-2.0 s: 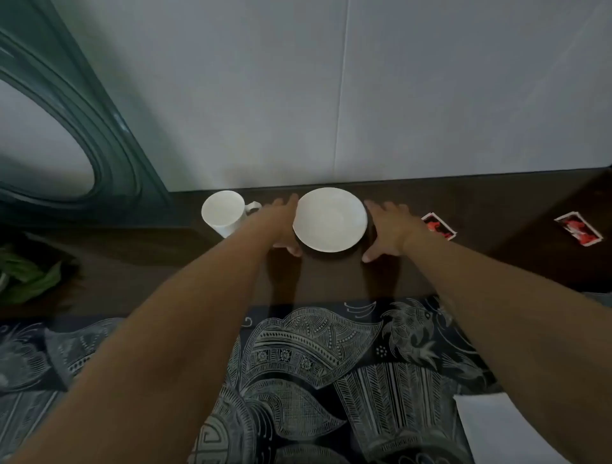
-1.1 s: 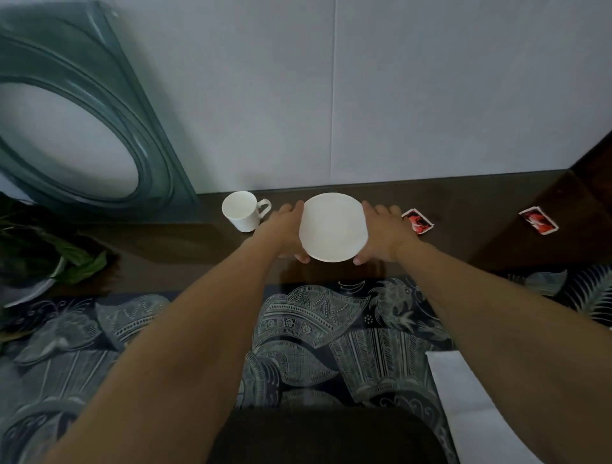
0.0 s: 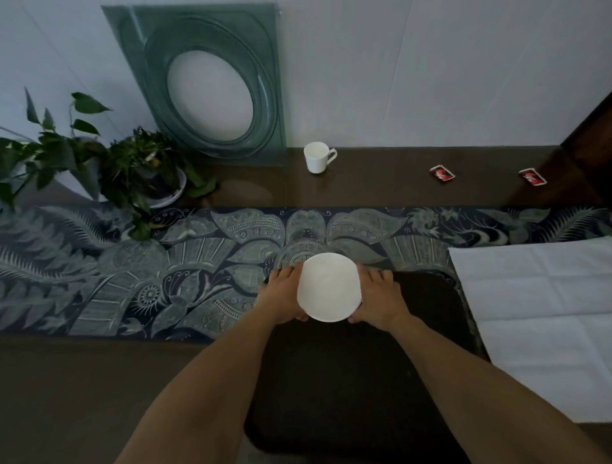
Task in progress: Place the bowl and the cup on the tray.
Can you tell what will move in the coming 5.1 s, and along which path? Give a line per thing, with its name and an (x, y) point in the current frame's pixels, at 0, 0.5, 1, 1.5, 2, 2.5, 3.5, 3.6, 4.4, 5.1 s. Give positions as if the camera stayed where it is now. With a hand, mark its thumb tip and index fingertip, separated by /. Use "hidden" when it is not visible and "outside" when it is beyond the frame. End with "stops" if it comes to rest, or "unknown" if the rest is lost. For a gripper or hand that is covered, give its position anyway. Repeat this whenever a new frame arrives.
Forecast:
white saucer: (329, 287) (314, 318) stops
white cup with handle: (318, 157) (318, 157) (318, 157) (318, 157) (318, 157) (318, 157) (318, 157) (318, 156) (318, 163) (310, 259)
left hand: (306, 321)/(301, 262) (292, 350)/(288, 290) (294, 350)/(289, 290) (294, 352)/(289, 292) (276, 331)/(282, 295) (289, 259)/(291, 239) (313, 166)/(311, 139) (314, 167)/(314, 144) (312, 180)/(314, 153) (304, 286)/(306, 240)
right hand: (349, 321)/(359, 263) (332, 352)/(345, 294) (332, 354)/(347, 296) (335, 354)/(346, 297) (347, 326)/(352, 299) (355, 246)/(355, 240) (337, 162)/(338, 149) (337, 157)/(337, 151) (342, 161)/(340, 163) (340, 265)/(336, 257)

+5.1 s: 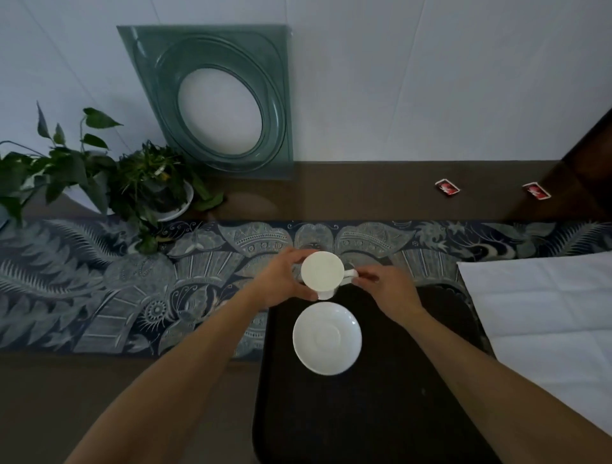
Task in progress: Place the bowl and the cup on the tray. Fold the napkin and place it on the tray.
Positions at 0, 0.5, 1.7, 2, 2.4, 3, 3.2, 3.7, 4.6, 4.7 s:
white cup with handle: (323, 275) (326, 331) stops
white cloth napkin: (555, 325) (555, 325) (555, 325) (555, 325) (555, 325) (555, 325) (555, 325) (555, 325) (475, 312) (477, 313)
left hand: (318, 302)/(319, 256) (312, 351)/(324, 307) (298, 321)/(304, 301) (377, 347)/(374, 317) outside/(535, 431) outside/(602, 439) outside/(588, 410) (588, 422)/(558, 393) (561, 438)/(555, 418) (553, 439)/(553, 416)
right hand: (353, 281)/(349, 273) (352, 349)/(350, 338) (392, 371)/(393, 358) (481, 399)/(478, 382) outside outside outside outside outside outside

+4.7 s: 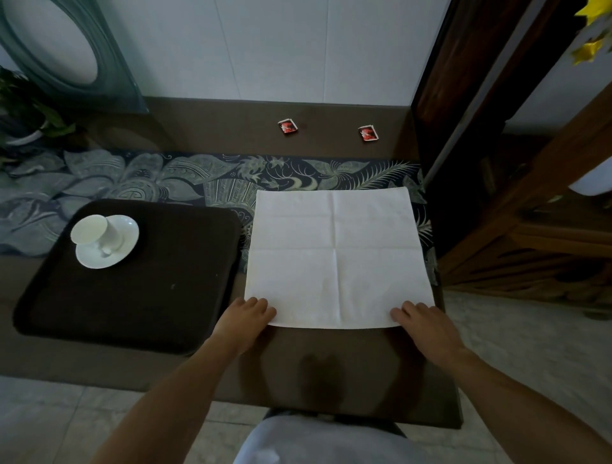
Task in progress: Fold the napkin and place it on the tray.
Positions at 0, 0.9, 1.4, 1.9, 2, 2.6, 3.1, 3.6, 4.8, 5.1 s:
white cloth napkin: (336, 254) (332, 254) (335, 235) (333, 234) (334, 235) (333, 230) (334, 232) (333, 231) stops
left hand: (254, 322)/(268, 308) (243, 277)/(252, 277) (252, 212)/(258, 212) (256, 195)/(259, 195) (257, 196)/(259, 195) (289, 205)/(286, 194) (319, 238)/(311, 219) (285, 237)/(271, 218) (267, 225)/(257, 220) (270, 214)/(259, 213)
right hand: (424, 342)/(404, 324) (415, 287)/(413, 286) (407, 212)/(405, 214) (396, 191)/(395, 192) (395, 193)/(394, 193) (364, 205)/(367, 193) (338, 237)/(351, 218) (386, 240)/(408, 224) (394, 256)/(403, 237) (396, 257)/(404, 238)

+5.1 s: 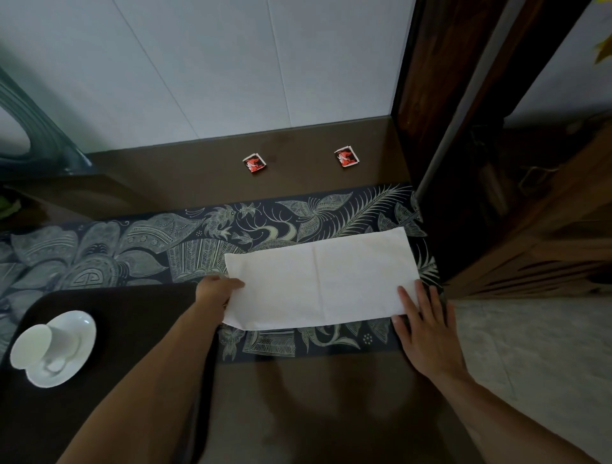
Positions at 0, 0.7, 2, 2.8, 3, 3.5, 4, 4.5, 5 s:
white cloth napkin: (320, 281) (371, 271) (370, 272) (366, 274) (364, 275) (365, 277) (371, 278) (373, 292) (373, 297)
left hand: (243, 286)/(232, 282) (368, 241)/(364, 236) (361, 293)/(351, 267) (339, 282)/(322, 257) (352, 266)/(333, 240) (354, 260)/(341, 233) (324, 247)/(329, 235) (325, 276)/(328, 268) (323, 333)/(328, 321)
right hand: (400, 316)/(407, 288) (406, 310)/(425, 283) (372, 294)/(380, 267) (393, 278)/(404, 251) (375, 267)/(384, 239) (371, 252)/(380, 225) (387, 235)/(381, 226) (414, 265)/(398, 257) (434, 336)/(407, 312)

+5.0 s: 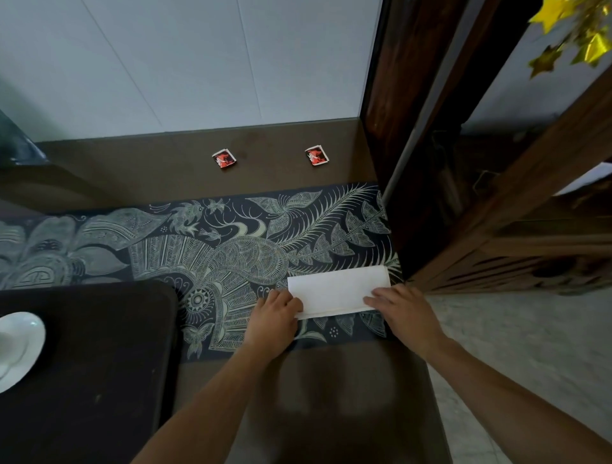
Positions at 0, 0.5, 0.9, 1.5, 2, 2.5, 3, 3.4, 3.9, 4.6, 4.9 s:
white cloth napkin: (339, 292) (340, 295) (336, 300) (339, 296) (340, 296) (308, 317) (174, 413) outside (26, 463) (126, 401) (135, 402)
left hand: (291, 328)/(296, 316) (331, 294)/(327, 270) (325, 296)/(312, 267) (308, 295)/(300, 260) (290, 303)/(287, 291) (239, 356)/(232, 353) outside outside outside (8, 423)/(11, 416) (25, 417)/(26, 411)
right hand: (396, 328)/(371, 305) (332, 287)/(334, 265) (341, 288)/(348, 259) (364, 285)/(365, 262) (387, 289)/(382, 279) (364, 316)/(365, 299) (193, 427)/(187, 411) outside outside (121, 412)/(133, 372) (131, 414)/(146, 373)

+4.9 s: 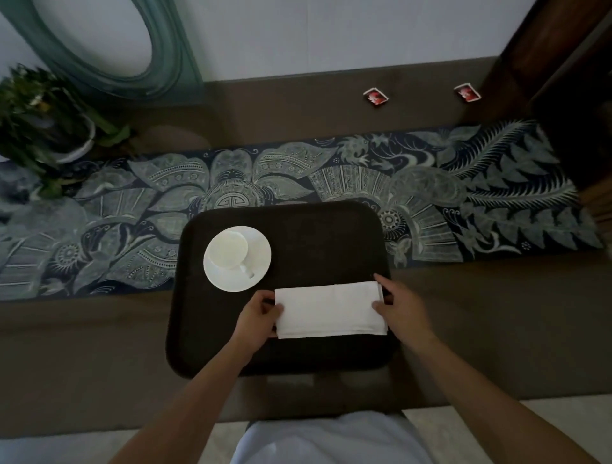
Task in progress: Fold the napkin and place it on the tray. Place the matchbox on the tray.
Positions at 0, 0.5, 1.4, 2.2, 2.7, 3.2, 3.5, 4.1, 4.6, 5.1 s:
small red matchbox: (376, 97) (376, 97) (376, 97) (376, 97) (376, 97) (376, 97) (376, 97) (376, 97) (386, 107) (396, 167)
small red matchbox: (468, 93) (468, 93) (468, 93) (468, 93) (468, 93) (468, 93) (468, 93) (469, 92) (480, 105) (474, 159)
left hand: (281, 305)/(280, 301) (282, 309)/(278, 307) (316, 279)/(316, 256) (420, 209)/(388, 189) (419, 180)/(387, 171) (393, 137)/(373, 134) (386, 102)/(368, 95) (379, 103)/(364, 91) (382, 105)/(382, 100) (392, 171)/(385, 162)
right hand: (374, 303)/(375, 273) (375, 302)/(379, 277) (378, 275)/(386, 256) (488, 207)/(483, 199) (494, 173)/(496, 179) (480, 124)/(478, 123) (476, 100)/(470, 86) (469, 101)/(465, 85) (475, 106)/(478, 98) (469, 161)/(471, 153)

